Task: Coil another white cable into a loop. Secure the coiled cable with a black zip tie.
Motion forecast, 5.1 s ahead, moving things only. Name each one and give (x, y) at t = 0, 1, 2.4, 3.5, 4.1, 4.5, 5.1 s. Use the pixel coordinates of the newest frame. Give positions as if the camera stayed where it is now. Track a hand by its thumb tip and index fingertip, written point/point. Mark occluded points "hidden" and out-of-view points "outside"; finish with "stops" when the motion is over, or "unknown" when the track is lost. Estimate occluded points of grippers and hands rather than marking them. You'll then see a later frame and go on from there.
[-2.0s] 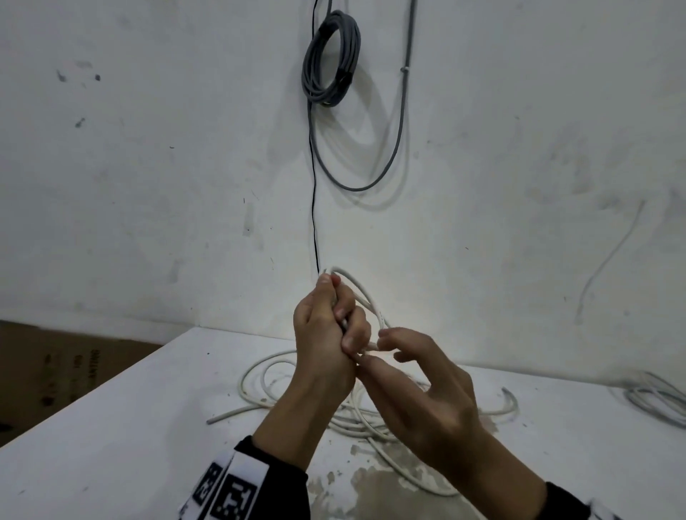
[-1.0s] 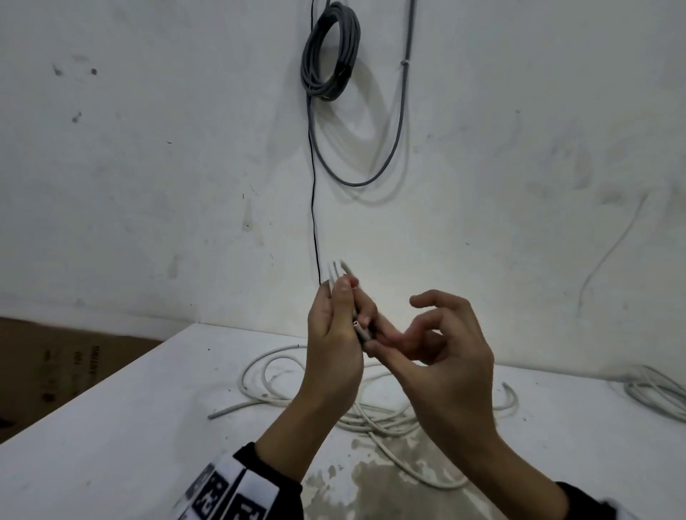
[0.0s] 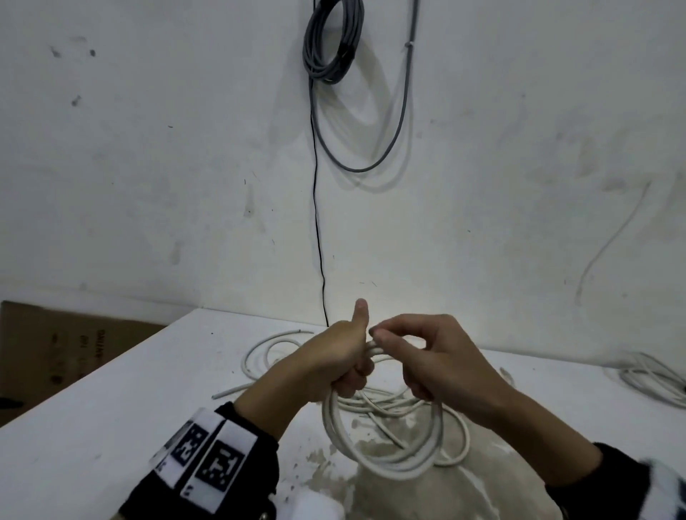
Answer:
white cable: (383, 413) (419, 386) (519, 418) outside outside (567, 476) (519, 430)
black zip tie: hidden hidden outside outside outside (659, 492) (568, 418)
left hand: (367, 296)/(372, 354) (393, 309)/(417, 330) (524, 360)/(535, 354) outside outside (566, 404)/(586, 403) (501, 362)/(513, 353)
right hand: (376, 340)/(360, 333) (416, 318)/(415, 324) (532, 362)/(548, 394) outside outside (582, 396)/(583, 397) (520, 370)/(509, 346)

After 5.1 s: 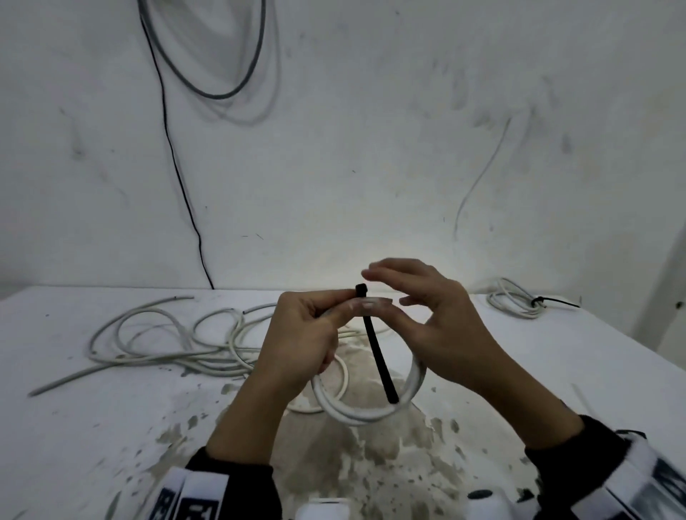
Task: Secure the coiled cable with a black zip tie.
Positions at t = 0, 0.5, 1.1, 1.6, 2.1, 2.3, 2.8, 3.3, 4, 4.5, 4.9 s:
white cable: (368, 365) (357, 357) (363, 364) (364, 367) (365, 366) (365, 365) (363, 347) (357, 356) (349, 360) (354, 398) (334, 393)
black zip tie: (375, 345) (356, 324) (356, 310) (351, 310) (351, 297) (353, 291) (358, 304) (342, 299) (337, 302) (359, 356) (333, 355)
left hand: (355, 298)/(368, 287) (342, 301)/(352, 302) (343, 298)/(357, 292) (347, 298)/(363, 293) (345, 293)/(359, 282) (351, 288)/(366, 273) (338, 282)/(349, 270) (338, 284)/(353, 274) (352, 292)/(365, 280) (385, 327)/(399, 306) (364, 315)/(393, 299)
right hand: (369, 303)/(358, 279) (386, 350)/(354, 341) (373, 306)/(353, 312) (370, 314)/(367, 333) (361, 304)/(380, 335) (365, 299)/(389, 329) (378, 275)/(365, 241) (369, 304)/(357, 291) (366, 292)/(351, 279) (386, 244)/(394, 249) (369, 292)/(379, 300)

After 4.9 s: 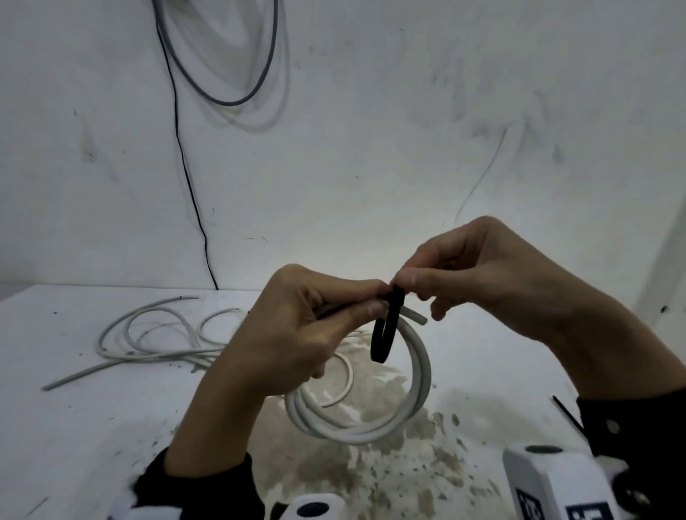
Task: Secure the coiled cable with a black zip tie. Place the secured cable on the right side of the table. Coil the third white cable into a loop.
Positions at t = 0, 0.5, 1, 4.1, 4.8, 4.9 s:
white cable: (358, 375) (361, 382) (360, 372) (475, 290) stops
black zip tie: (387, 324) (393, 296) (379, 281) (451, 268) stops
white cable: (198, 345) (198, 345) (198, 345) (198, 345) (207, 290) (224, 264)
left hand: (384, 307)/(411, 292) (372, 311)/(392, 293) (359, 301)/(379, 287) unknown
right hand: (388, 287)/(395, 294) (399, 239)/(402, 252) (373, 268)/(373, 274) unknown

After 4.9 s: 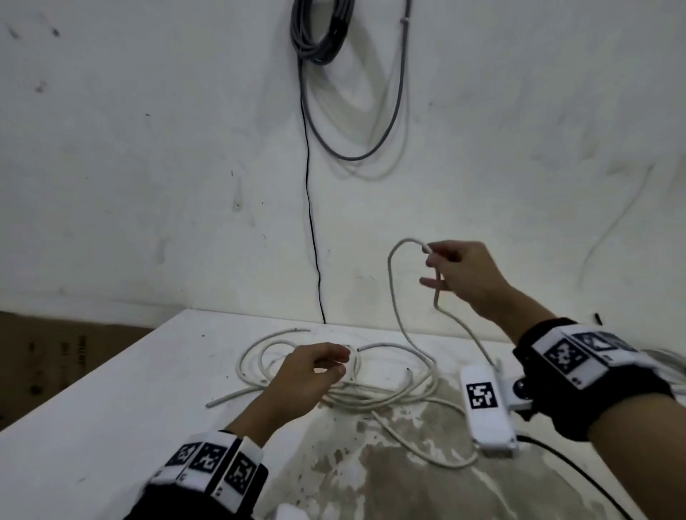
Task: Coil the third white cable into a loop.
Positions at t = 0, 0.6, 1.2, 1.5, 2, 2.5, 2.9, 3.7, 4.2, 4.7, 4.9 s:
white cable: (405, 327) (426, 252) (475, 254) (478, 274) (442, 222) (430, 284) (388, 315) (379, 307) (410, 327) (433, 288) (438, 297)
left hand: (342, 362)/(350, 348) (358, 234)/(375, 235) (359, 247)/(372, 246) (326, 269)/(336, 270) (395, 242)/(401, 234) (325, 268)/(331, 290) (329, 219)/(349, 217) (387, 311)/(401, 306) (382, 298)/(395, 323) (355, 267)/(379, 282) (358, 287)/(383, 288)
right hand: (429, 259)/(423, 255) (458, 180)/(451, 179) (501, 163)/(497, 170) (530, 207)/(521, 214) (412, 233)/(404, 242) (482, 203)/(473, 218) (374, 325)/(369, 329) (395, 318)/(392, 315) (432, 262)/(422, 260) (432, 287)/(414, 294) (440, 279)/(419, 286)

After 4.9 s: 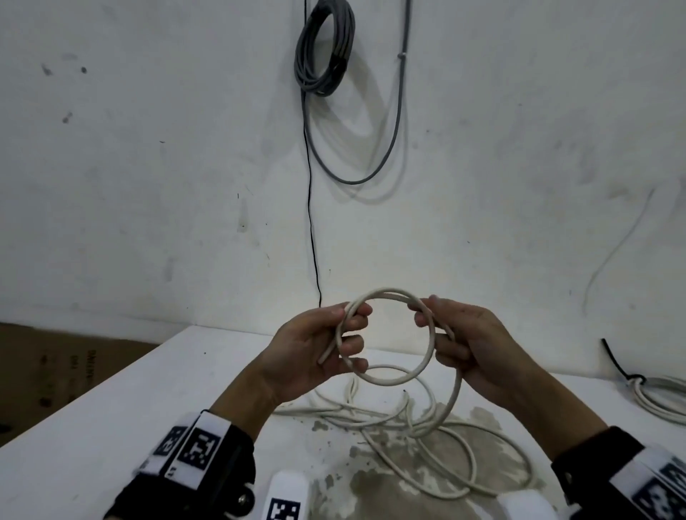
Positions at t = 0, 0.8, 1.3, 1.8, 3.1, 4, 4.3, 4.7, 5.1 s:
white cable: (387, 337) (389, 351) (387, 355) (334, 298) (332, 335) (309, 292) (306, 303) (287, 316) (303, 332)
left hand: (346, 312)/(370, 314) (360, 346)/(391, 325) (358, 313)/(373, 333) (284, 273)/(299, 282) (379, 322)/(347, 347) (258, 248)/(278, 270) (357, 294)/(355, 301) (336, 319)/(324, 312) (350, 335)/(339, 345)
right hand: (428, 305)/(408, 312) (419, 315)/(404, 303) (409, 315)/(392, 310) (390, 383)/(384, 378) (390, 324)/(392, 332) (398, 376)/(388, 356) (364, 381)/(353, 370) (396, 376)/(392, 377) (394, 361)/(387, 359)

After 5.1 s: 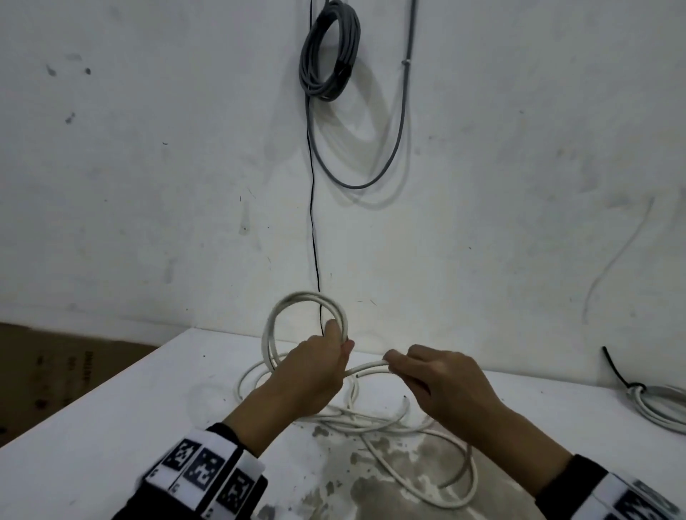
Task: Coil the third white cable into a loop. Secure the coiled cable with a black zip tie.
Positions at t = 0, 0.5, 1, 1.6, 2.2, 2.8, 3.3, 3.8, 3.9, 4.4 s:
white cable: (305, 337) (364, 368) (322, 332) (338, 342) (392, 436) (426, 379) (408, 399) (420, 419) (428, 420) (497, 454)
left hand: (353, 340)/(342, 350) (351, 313)/(330, 345) (287, 285)/(294, 307) (367, 324)/(366, 357) (397, 316)/(396, 385) (398, 336)/(401, 336) (376, 303)/(369, 366) (427, 359)/(437, 348) (423, 348)/(440, 346) (486, 374)/(511, 383)
right hand: (397, 367)/(390, 365) (412, 347)/(400, 311) (405, 414)/(387, 398) (360, 386)/(363, 383) (372, 351)/(361, 372) (444, 322)/(441, 339) (428, 339)/(426, 382) (430, 342)/(441, 382) (435, 342)/(447, 381) (503, 383)/(499, 405)

